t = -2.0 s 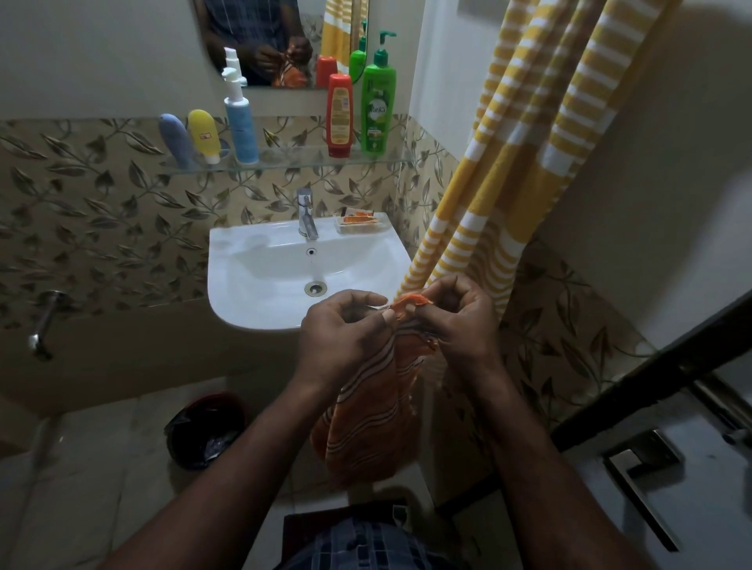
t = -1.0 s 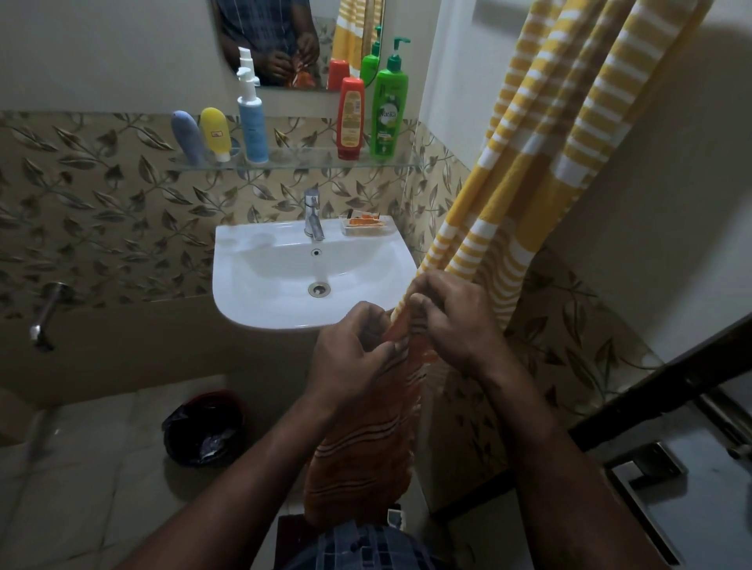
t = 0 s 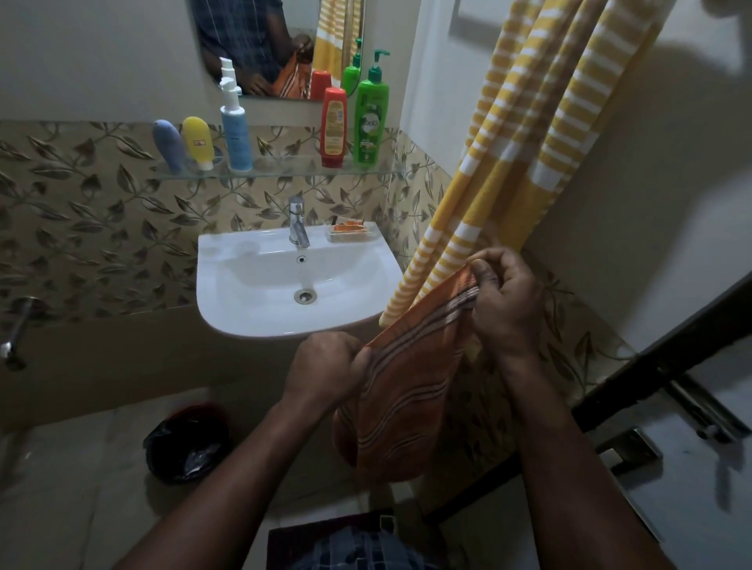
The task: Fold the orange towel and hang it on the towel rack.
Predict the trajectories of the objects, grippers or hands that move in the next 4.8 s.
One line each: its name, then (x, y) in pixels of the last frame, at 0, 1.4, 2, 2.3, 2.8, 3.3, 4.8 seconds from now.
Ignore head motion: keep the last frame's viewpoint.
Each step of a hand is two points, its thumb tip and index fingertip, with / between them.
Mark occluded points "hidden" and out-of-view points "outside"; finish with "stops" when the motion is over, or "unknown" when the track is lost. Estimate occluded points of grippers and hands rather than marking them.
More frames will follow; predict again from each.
orange striped towel: (405, 382) (398, 396) (396, 397) (387, 390) (393, 389) (401, 388) (403, 386)
left hand: (371, 344)/(355, 362) (392, 312)/(401, 323) (417, 357)/(398, 357) (392, 338)/(382, 335) (379, 318)/(369, 326) (375, 312)/(369, 311) (369, 335)/(383, 333)
right hand: (478, 260)/(472, 261) (443, 266)/(437, 269) (443, 268)/(438, 270) (463, 263)/(455, 265) (463, 259)/(457, 261) (466, 264)/(462, 262) (426, 294)/(417, 288)

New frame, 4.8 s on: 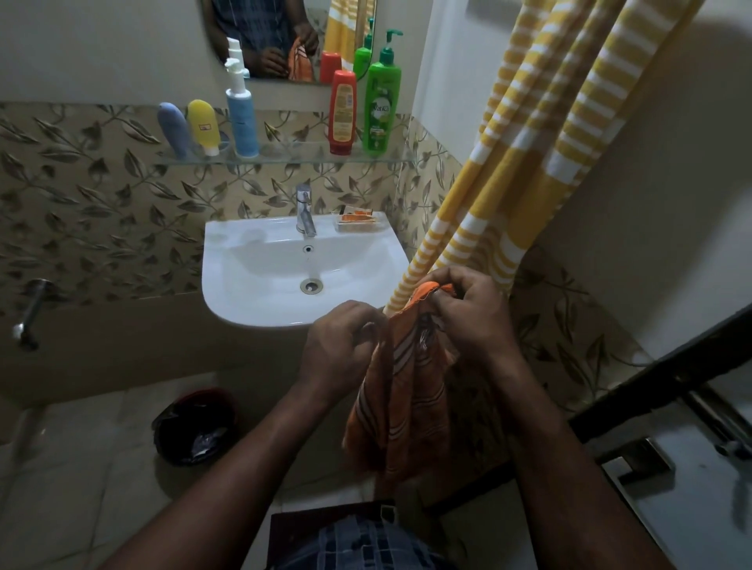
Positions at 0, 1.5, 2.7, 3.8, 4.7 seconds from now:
orange striped towel: (403, 385) (390, 375) (366, 415) (402, 382) (396, 388)
left hand: (369, 331)/(384, 330) (379, 315)/(370, 318) (386, 331)/(388, 322) (385, 361)/(372, 350) (399, 311)/(394, 313)
right hand: (430, 291)/(421, 284) (477, 277)/(466, 269) (392, 334)/(389, 332) (447, 288)/(442, 279) (438, 291)/(431, 278)

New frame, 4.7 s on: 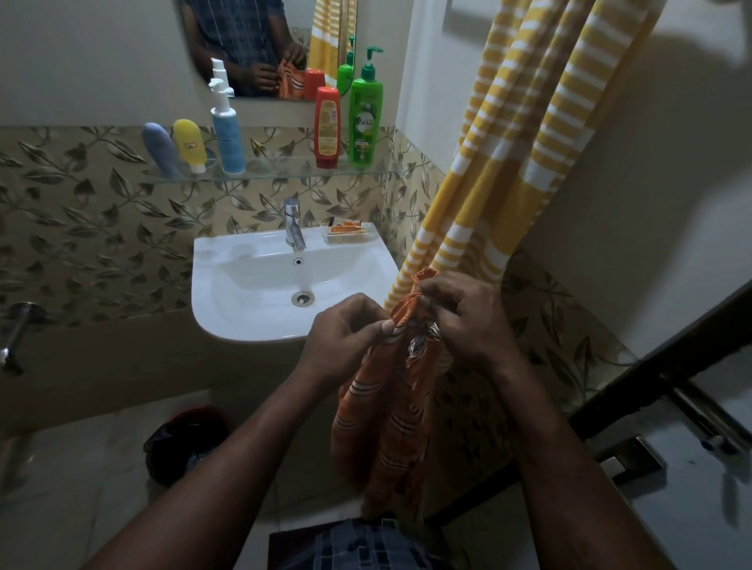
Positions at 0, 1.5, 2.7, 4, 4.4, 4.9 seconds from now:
orange striped towel: (388, 397) (385, 396) (351, 423) (366, 404) (378, 404) (393, 412)
left hand: (389, 320)/(384, 322) (377, 320)/(379, 319) (352, 323)/(355, 324) (344, 341)/(358, 323) (382, 349)/(386, 340) (387, 340)/(384, 344)
right hand: (427, 299)/(419, 286) (430, 309)/(427, 301) (373, 341)/(363, 311) (403, 321)/(396, 311) (413, 311)/(407, 302) (424, 306)/(420, 295)

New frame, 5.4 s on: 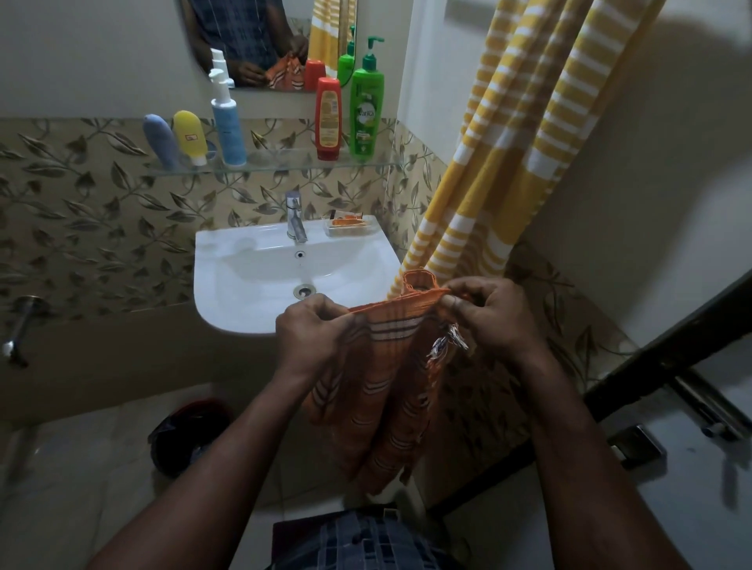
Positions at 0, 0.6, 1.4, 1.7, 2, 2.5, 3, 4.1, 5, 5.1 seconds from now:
orange striped towel: (380, 382) (372, 399) (353, 424) (379, 397) (392, 398) (391, 405) (393, 386) (379, 399) (365, 432) (369, 432)
left hand: (354, 318)/(347, 320) (362, 318)/(366, 323) (360, 346)/(361, 329) (314, 322)/(315, 311) (372, 338)/(385, 326) (342, 368)/(335, 360) (331, 326)/(326, 332) (337, 326)/(327, 333) (317, 366)/(327, 362) (303, 355)/(313, 353)
right hand: (446, 299)/(439, 292) (429, 323)/(422, 298) (390, 338)/(394, 341) (414, 328)/(413, 328) (412, 320)/(410, 321) (461, 312)/(460, 311) (464, 320)/(461, 320) (465, 327)/(463, 317) (413, 349)/(405, 337) (418, 345)/(411, 331)

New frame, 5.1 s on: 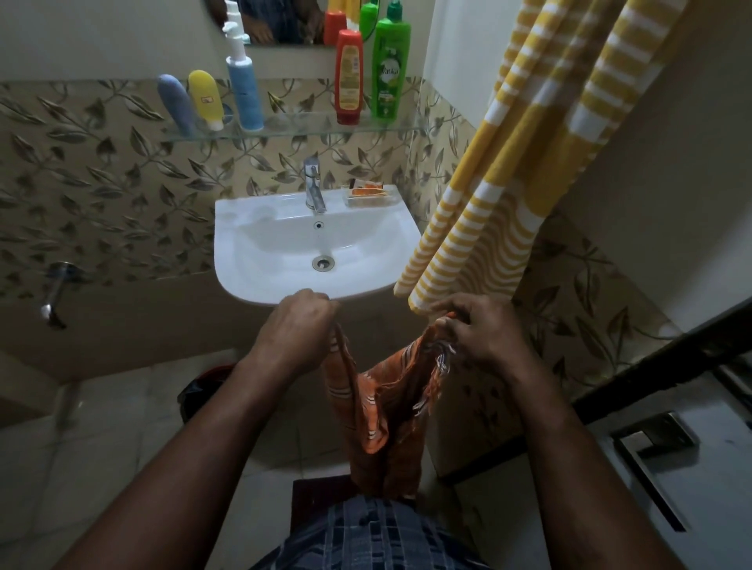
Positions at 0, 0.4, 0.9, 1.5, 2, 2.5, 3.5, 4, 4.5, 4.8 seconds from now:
orange striped towel: (385, 405) (378, 384) (364, 382) (375, 377) (371, 374) (378, 378) (387, 373) (395, 376) (432, 344) (431, 335)
left hand: (320, 327)/(330, 325) (321, 285)/(329, 288) (364, 265)/(383, 254) (368, 260)/(349, 238) (390, 270)/(382, 254) (399, 264)/(388, 257) (413, 266)/(407, 258) (414, 299)/(416, 279) (385, 335)/(388, 312) (366, 344)/(372, 329)
right hand: (438, 322)/(431, 306) (437, 315)/(429, 317) (393, 289)/(389, 286) (400, 286)/(399, 285) (400, 277)/(401, 274) (411, 263)/(428, 255) (429, 260)/(434, 251) (442, 249)/(442, 245) (478, 220)/(481, 218) (504, 200)/(501, 205)

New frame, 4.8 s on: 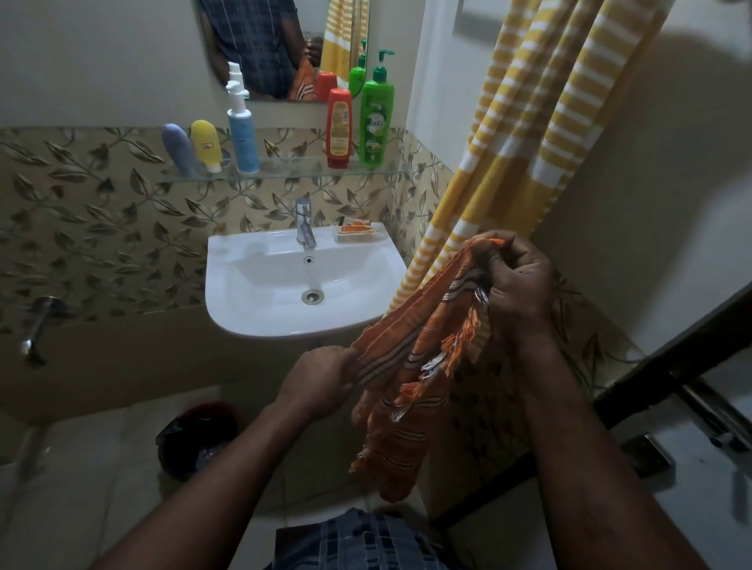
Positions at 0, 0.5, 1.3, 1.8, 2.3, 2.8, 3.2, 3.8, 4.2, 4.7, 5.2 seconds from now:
orange striped towel: (417, 362) (422, 368) (421, 374) (416, 376) (422, 374) (428, 372) (429, 371) (425, 377) (409, 388) (356, 381) (355, 381)
left hand: (355, 374)/(361, 358) (343, 372)/(333, 375) (321, 371)/(326, 372) (314, 363)/(321, 355) (332, 359)/(321, 360) (337, 373)/(352, 334) (345, 370)/(341, 364) (326, 376)/(318, 377) (309, 356)/(302, 354) (266, 309)/(259, 314) (263, 303)/(263, 303)
right hand: (478, 237)/(476, 241) (496, 243)/(493, 249) (487, 272)/(489, 271) (485, 275)/(486, 274) (489, 271)/(491, 270) (496, 265)/(495, 266) (495, 267)/(496, 268) (497, 281)/(499, 283) (494, 298)/(494, 303) (467, 323)/(468, 321) (452, 310)/(451, 320)

